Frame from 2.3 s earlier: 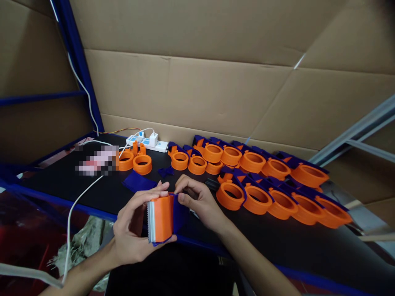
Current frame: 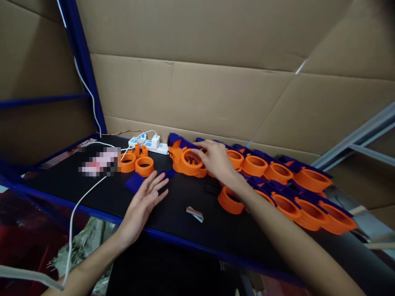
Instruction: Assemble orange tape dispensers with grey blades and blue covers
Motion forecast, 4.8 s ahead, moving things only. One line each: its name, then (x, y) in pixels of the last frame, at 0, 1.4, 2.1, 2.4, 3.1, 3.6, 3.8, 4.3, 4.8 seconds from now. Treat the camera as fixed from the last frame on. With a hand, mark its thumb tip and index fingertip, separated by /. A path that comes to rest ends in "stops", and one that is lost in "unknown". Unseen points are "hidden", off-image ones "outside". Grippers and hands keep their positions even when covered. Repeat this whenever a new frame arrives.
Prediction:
orange tape dispenser with blue cover: (188, 159) (196, 151) stops
orange tape dispenser body: (144, 164) (144, 164) (144, 164) (144, 164) (144, 163) (159, 181) (160, 212) (167, 225) (166, 227)
black roller: (212, 189) (212, 189) (212, 189) (212, 189) (212, 189) (212, 189) (212, 189) (206, 189) (202, 190)
left hand: (153, 185)/(156, 169) (174, 205)/(184, 206) (178, 215)/(181, 224) (178, 214)/(181, 223) (177, 212)/(180, 220) (148, 183)/(164, 181) (155, 186)/(168, 183) (170, 196)/(170, 188) (170, 194)/(170, 190)
right hand: (191, 152)/(189, 147) (201, 171)/(204, 169) (157, 197)/(148, 192) (164, 189)/(161, 185) (150, 170)/(148, 167) (173, 201)/(171, 199) (178, 236)/(170, 232) (213, 190)/(213, 189) (207, 191)/(204, 188)

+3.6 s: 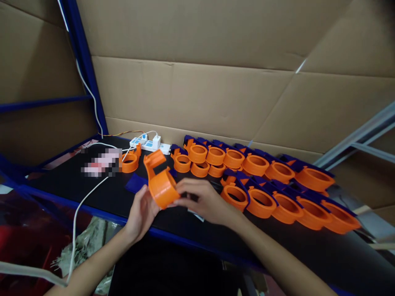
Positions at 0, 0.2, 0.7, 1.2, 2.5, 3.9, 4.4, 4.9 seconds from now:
orange tape dispenser body: (160, 181) (161, 211) (168, 224) (167, 226) (166, 227) (166, 221) (170, 218) (172, 221)
grey serrated blade: (196, 212) (196, 212) (196, 212) (196, 212) (188, 190) (170, 183) (168, 180) (166, 182)
black roller: (213, 189) (213, 189) (208, 190) (203, 190) hidden (201, 191) (174, 183) (167, 186)
left hand: (149, 184)/(166, 181) (156, 186)/(169, 184) (171, 196)/(171, 188) (172, 194)/(172, 190) (172, 196)/(172, 191) (168, 190)/(168, 188) (167, 190)/(167, 186) (169, 193)/(167, 187)
right hand: (174, 201)/(173, 199) (180, 235)/(172, 232) (214, 190)/(214, 189) (208, 191)/(205, 188) (188, 190)/(184, 185) (205, 193)/(200, 187) (180, 186)/(175, 172) (179, 189)/(172, 187)

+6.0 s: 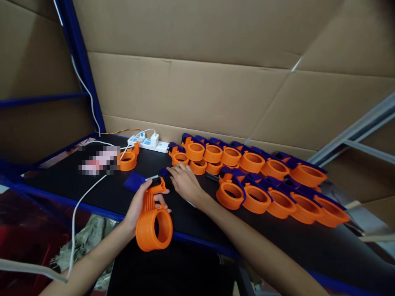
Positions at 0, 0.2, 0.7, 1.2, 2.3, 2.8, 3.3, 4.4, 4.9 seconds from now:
orange tape dispenser body: (154, 219) (154, 218) (155, 218) (156, 220) (155, 223) (155, 223) (161, 229) (150, 204) (124, 223)
grey serrated blade: (152, 177) (151, 177) (152, 177) (155, 179) (158, 181) (158, 181) (158, 185) (140, 174) (133, 176)
black roller: (156, 181) (155, 181) (156, 180) (158, 184) (161, 186) (158, 186) (158, 191) (144, 175) hidden
small blue side cap: (163, 173) (163, 172) (166, 178) (171, 182) (168, 187) (168, 188) (168, 193) (147, 176) (142, 185)
left hand: (151, 179)/(165, 187) (151, 179)/(165, 188) (152, 179)/(165, 183) (156, 180)/(163, 182) (159, 183)/(161, 187) (165, 191)/(164, 186) (166, 194)/(163, 190) (124, 184)/(143, 168) (109, 186)/(147, 172)
right hand: (171, 176)/(165, 169) (168, 179)/(163, 173) (170, 177)/(171, 179) (173, 187)/(174, 183) (169, 194)/(167, 182) (169, 196)/(168, 184) (171, 200)/(168, 187) (161, 207)/(157, 200) (158, 193)/(151, 185)

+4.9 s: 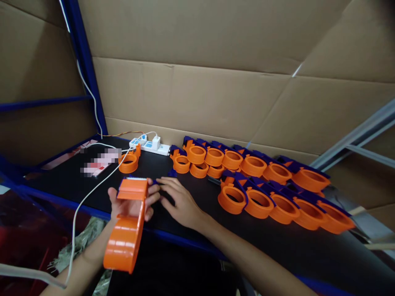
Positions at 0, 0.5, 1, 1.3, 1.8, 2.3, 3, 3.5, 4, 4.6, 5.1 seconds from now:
orange tape dispenser body: (127, 226) (149, 236) (152, 245) (152, 243) (160, 208) (163, 213) (162, 213) (156, 208) (154, 212) (157, 211) (156, 209)
grey serrated blade: (136, 178) (152, 188) (156, 195) (157, 195) hidden hidden hidden (136, 200) (133, 208) (140, 204) (135, 188)
small blue side cap: (145, 188) (139, 196) (144, 202) (146, 201) (142, 183) (145, 186) (143, 188) (144, 216) (143, 228) (147, 222) (141, 200)
translucent blue cover: hidden hidden (151, 187) (162, 181) (173, 180) (165, 188) (165, 193) (169, 204) (168, 214) (170, 212) (165, 200)
left hand: (112, 189)/(150, 174) (139, 192)/(165, 184) (144, 204)/(170, 193) (147, 203)/(173, 194) (145, 179)/(152, 172) (148, 183)/(152, 173) (150, 187)/(149, 174) unknown
right hand: (160, 196)/(153, 188) (160, 204)/(150, 192) (166, 195)/(159, 194) (164, 184)/(165, 182) (169, 188)/(166, 167) (161, 196)/(157, 180) (160, 199)/(156, 184) (166, 192)/(162, 188) (166, 199)/(170, 196) (169, 197)/(174, 195) (166, 193)/(161, 190)

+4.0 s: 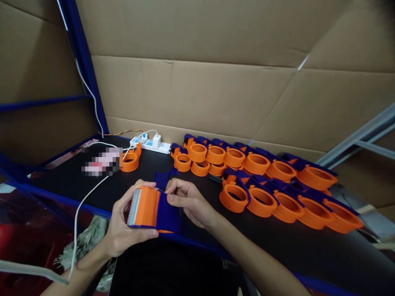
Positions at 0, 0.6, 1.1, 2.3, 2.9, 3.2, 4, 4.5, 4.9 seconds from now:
orange tape dispenser body: (152, 212) (156, 211) (156, 209) (160, 162) stops
orange tape dispenser body: (130, 160) (130, 160) (130, 160) (130, 160) (129, 159) (137, 162) (146, 197) (150, 210) (154, 222)
grey serrated blade: (133, 207) (140, 203) (135, 187) hidden hidden hidden hidden hidden hidden
grey serrated blade: (191, 202) (191, 202) (191, 202) (191, 202) (191, 202) (191, 202) (191, 202) (181, 187) (174, 183)
small blue side cap: (143, 227) (147, 221) (141, 199) hidden hidden hidden hidden hidden hidden
translucent blue cover: (168, 213) (170, 212) (165, 200) (162, 151) stops
translucent blue cover: (162, 179) (162, 179) (162, 179) (162, 179) (162, 179) (153, 193) hidden hidden hidden
left hand: (157, 229)/(151, 183) (158, 224)/(158, 182) (154, 199)/(147, 172) (164, 200)/(167, 192) (156, 198)/(163, 196) (154, 192)/(160, 189) (143, 177)/(153, 173) (156, 180)/(159, 176) (164, 189)/(167, 183)
right hand: (166, 198)/(170, 195) (169, 196)/(175, 194) (166, 192)/(162, 189) (166, 156)/(167, 154) (135, 166)/(131, 162) (142, 163)/(138, 163) (173, 211)/(168, 202) (187, 188)/(183, 188) (177, 185)/(175, 184)

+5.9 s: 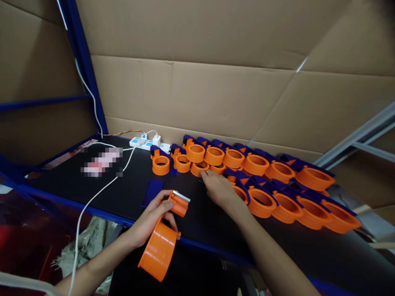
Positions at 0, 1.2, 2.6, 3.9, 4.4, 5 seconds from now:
orange tape dispenser body: (162, 240) (174, 231) (155, 240) (163, 243) stops
grey serrated blade: (181, 196) (169, 187) (156, 189) (164, 195) (157, 191) (159, 193)
black roller: (204, 178) (171, 191) (161, 194) (164, 201) (158, 197) (160, 198)
small blue side cap: (173, 173) (173, 173) (180, 178) (175, 189) (174, 194) (172, 198)
left hand: (174, 200)/(178, 193) (172, 200)/(168, 190) (156, 190)/(171, 195) (174, 205)/(171, 194) (167, 200)/(166, 194) (169, 201)/(167, 196)
right hand: (212, 186)/(201, 179) (174, 193)/(175, 189) (183, 178)/(180, 179) (176, 198)/(169, 179) (176, 201)/(168, 181) (175, 207)/(165, 187)

